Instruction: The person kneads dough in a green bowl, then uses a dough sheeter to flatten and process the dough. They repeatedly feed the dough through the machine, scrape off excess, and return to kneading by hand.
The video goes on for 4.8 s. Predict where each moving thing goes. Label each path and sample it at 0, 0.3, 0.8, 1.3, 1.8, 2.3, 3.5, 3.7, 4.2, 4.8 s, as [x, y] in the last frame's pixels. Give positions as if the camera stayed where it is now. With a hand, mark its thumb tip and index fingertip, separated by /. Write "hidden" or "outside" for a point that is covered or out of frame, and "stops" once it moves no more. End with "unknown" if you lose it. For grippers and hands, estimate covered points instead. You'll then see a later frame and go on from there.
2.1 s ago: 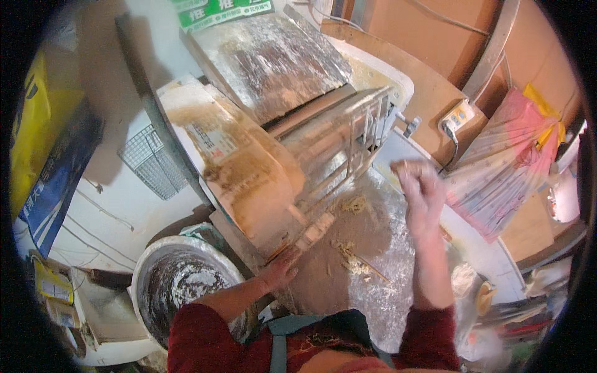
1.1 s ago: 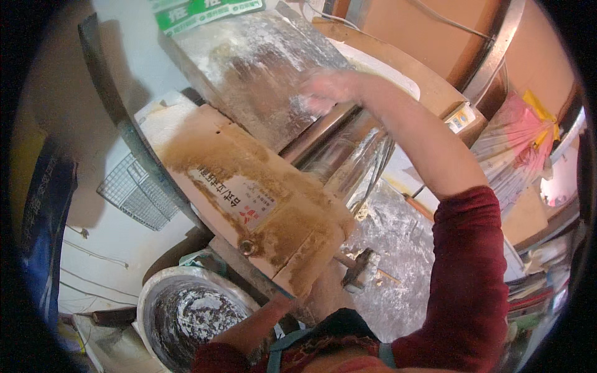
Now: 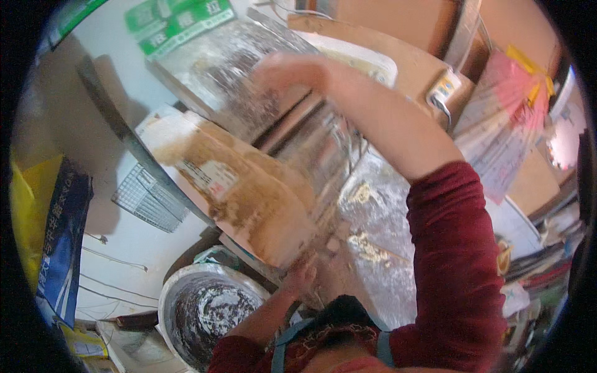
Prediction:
thin wooden stick: [384, 250] [384, 250] [379, 249] [388, 228] [369, 165] [383, 176] [385, 217] stops
right hand: [266, 93]/[265, 92] [396, 134]/[396, 133] [392, 260]/[393, 251] [399, 250]/[399, 244] [371, 201]/[372, 187] [389, 204]/[389, 199] [300, 232]/[291, 212] [301, 236]/[292, 216] [295, 231]/[289, 218] [317, 223]/[312, 211]

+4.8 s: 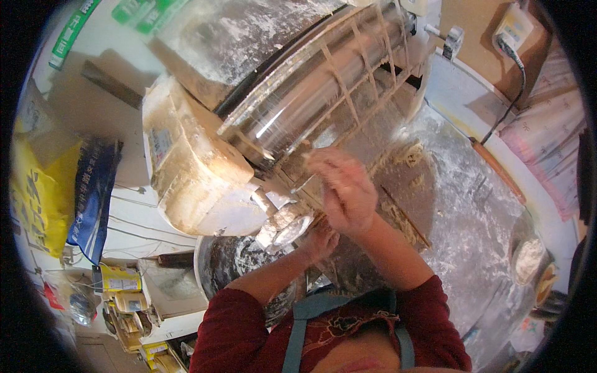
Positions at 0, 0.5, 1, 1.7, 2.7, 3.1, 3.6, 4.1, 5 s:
small lump of dough scraps: [409, 155] [409, 155] [409, 155] [462, 221] [468, 239] stops
right hand: [320, 186]/[311, 171] [381, 202]/[379, 195] [404, 212]/[405, 203] [466, 222]/[468, 216] [520, 252]/[521, 246] [386, 188]/[372, 176] [290, 193]/[276, 169] [286, 188]/[273, 162] [288, 186]/[275, 173]

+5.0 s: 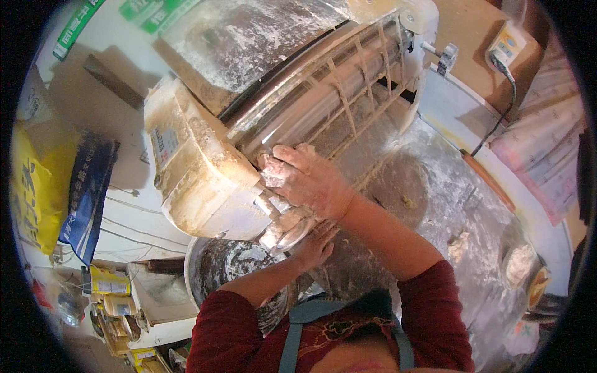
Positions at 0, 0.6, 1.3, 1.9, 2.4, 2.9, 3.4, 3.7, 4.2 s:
left hand: [331, 245]/[334, 229] [330, 245]/[334, 227] [331, 246]/[334, 230] [328, 246]/[331, 230] [327, 246]/[327, 236] [327, 243]/[333, 229] [403, 207]/[405, 194] [399, 210]/[405, 202] [407, 200]/[421, 210]
right hand: [281, 194]/[269, 181] [279, 203]/[262, 176] [281, 200]/[262, 171] [279, 199]/[267, 169] [283, 202]/[274, 176] [375, 219]/[372, 213] [398, 235]/[404, 210] [398, 219]/[407, 197] [409, 233]/[405, 216]

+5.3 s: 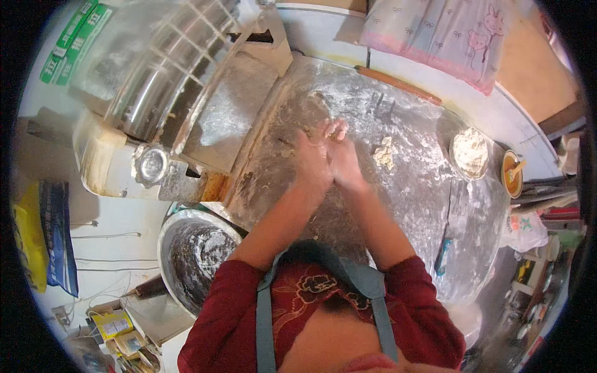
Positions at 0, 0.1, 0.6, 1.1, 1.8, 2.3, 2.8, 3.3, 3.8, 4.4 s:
thin wooden stick: [287, 145] [287, 145] [287, 145] [287, 145] [287, 145] [287, 145] [287, 145] [287, 145] [287, 145] [305, 150]
dough sheeter's wire safety guard: [173, 70] [173, 70] [173, 70] [173, 70] [173, 70] [173, 70] [173, 70] [173, 70] [173, 70] [188, 54]
left hand: [328, 131]/[327, 124] [332, 141]/[341, 126] [316, 113]/[329, 108] [321, 118]/[324, 137] [342, 154]/[337, 144] [328, 125]/[322, 108] [323, 127]/[333, 109] [342, 147]/[355, 144] [321, 183]/[322, 167] [197, 93]/[188, 93]
right hand: [317, 143]/[320, 141] [335, 123]/[334, 128] [316, 154]/[317, 136] [324, 158]/[325, 140] [335, 136]/[337, 140] [316, 158]/[325, 136] [341, 140]/[332, 135] [384, 135]/[357, 120] [341, 151]/[342, 145] [339, 165]/[339, 160]

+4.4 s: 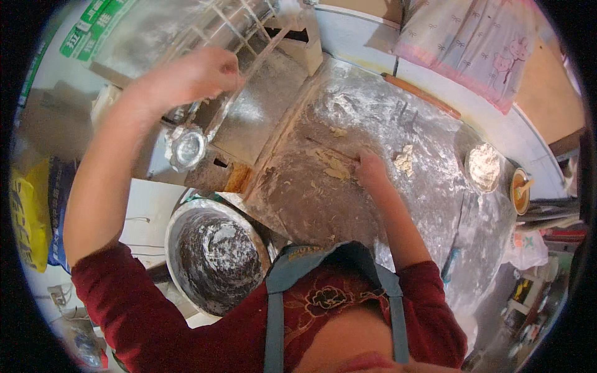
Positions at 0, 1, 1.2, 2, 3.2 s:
thin wooden stick: [336, 150] [344, 74] [332, 58] [266, 16] [241, 33]
dough sheeter's wire safety guard: [229, 42] [181, 3] [182, 5] outside [190, 3]
right hand: [360, 168]/[360, 163] [384, 110]/[385, 108] [381, 102]/[381, 99] [301, 5]/outside [274, 18]/[275, 13]

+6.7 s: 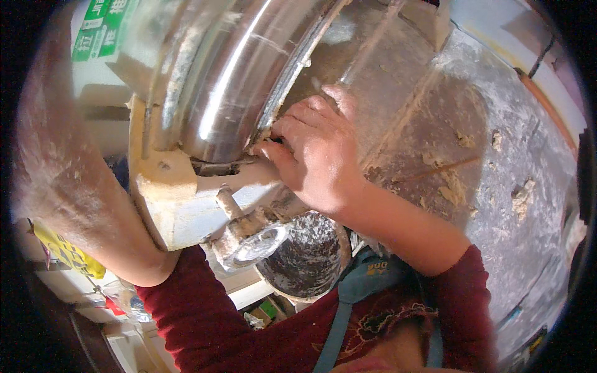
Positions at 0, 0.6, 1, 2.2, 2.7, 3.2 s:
right hand: [272, 146]/[277, 137] [394, 146]/[389, 131] [280, 108]/[259, 92] [263, 136]/[248, 127] [299, 138]/[291, 131] [248, 132]/[233, 118]

